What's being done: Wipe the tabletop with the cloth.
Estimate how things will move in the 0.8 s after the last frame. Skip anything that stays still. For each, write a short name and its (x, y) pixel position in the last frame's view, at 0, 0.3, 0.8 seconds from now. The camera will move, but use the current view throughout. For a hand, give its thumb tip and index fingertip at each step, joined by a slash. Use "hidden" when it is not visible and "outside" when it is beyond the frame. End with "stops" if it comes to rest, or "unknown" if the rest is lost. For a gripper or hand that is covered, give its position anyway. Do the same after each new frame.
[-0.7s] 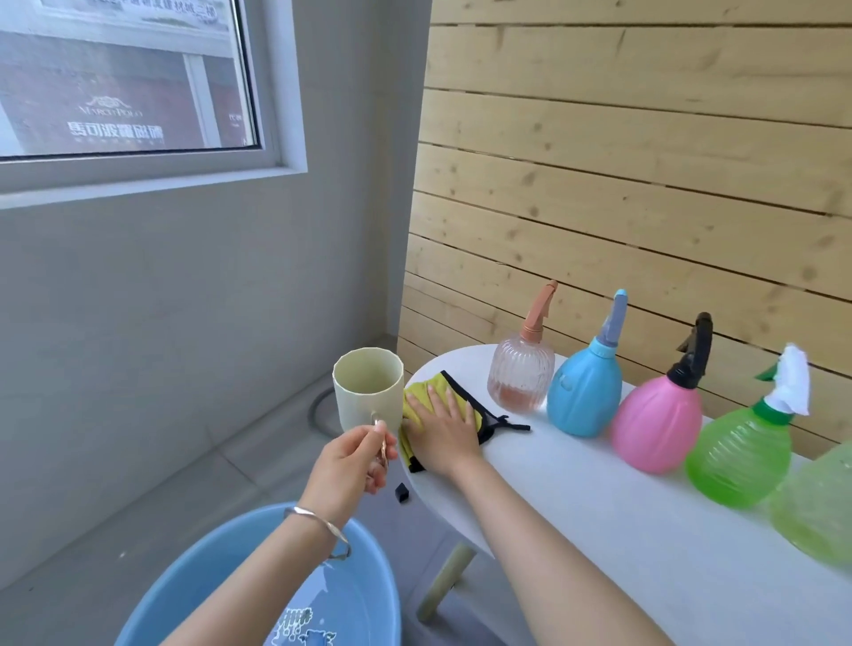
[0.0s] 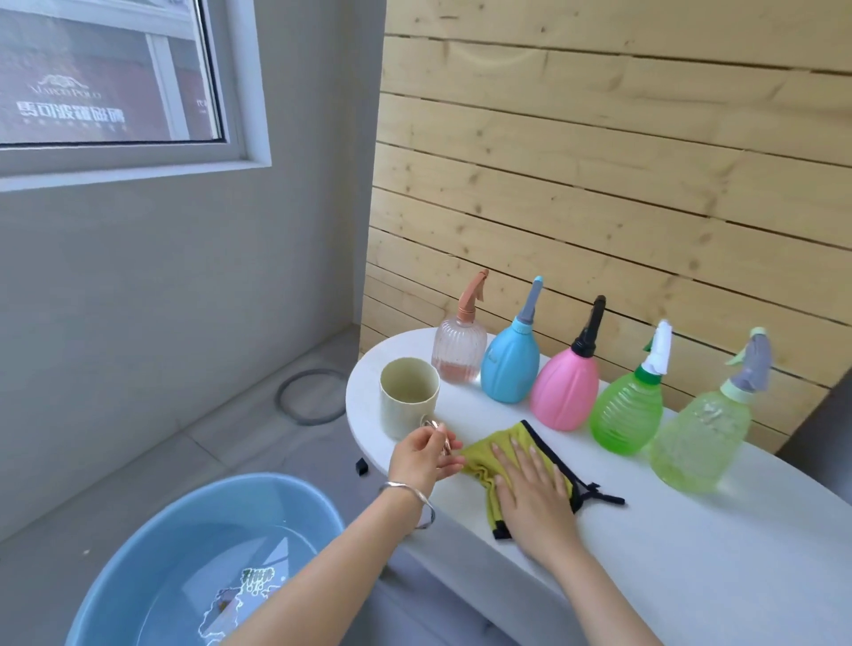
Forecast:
yellow cloth with black trim: (519, 472) (523, 472) (576, 536)
left hand: (443, 427)/(454, 442) (460, 424)/(472, 438) (504, 467)/(512, 471)
right hand: (500, 472)/(495, 438) (490, 474)/(495, 439) (549, 545)/(551, 487)

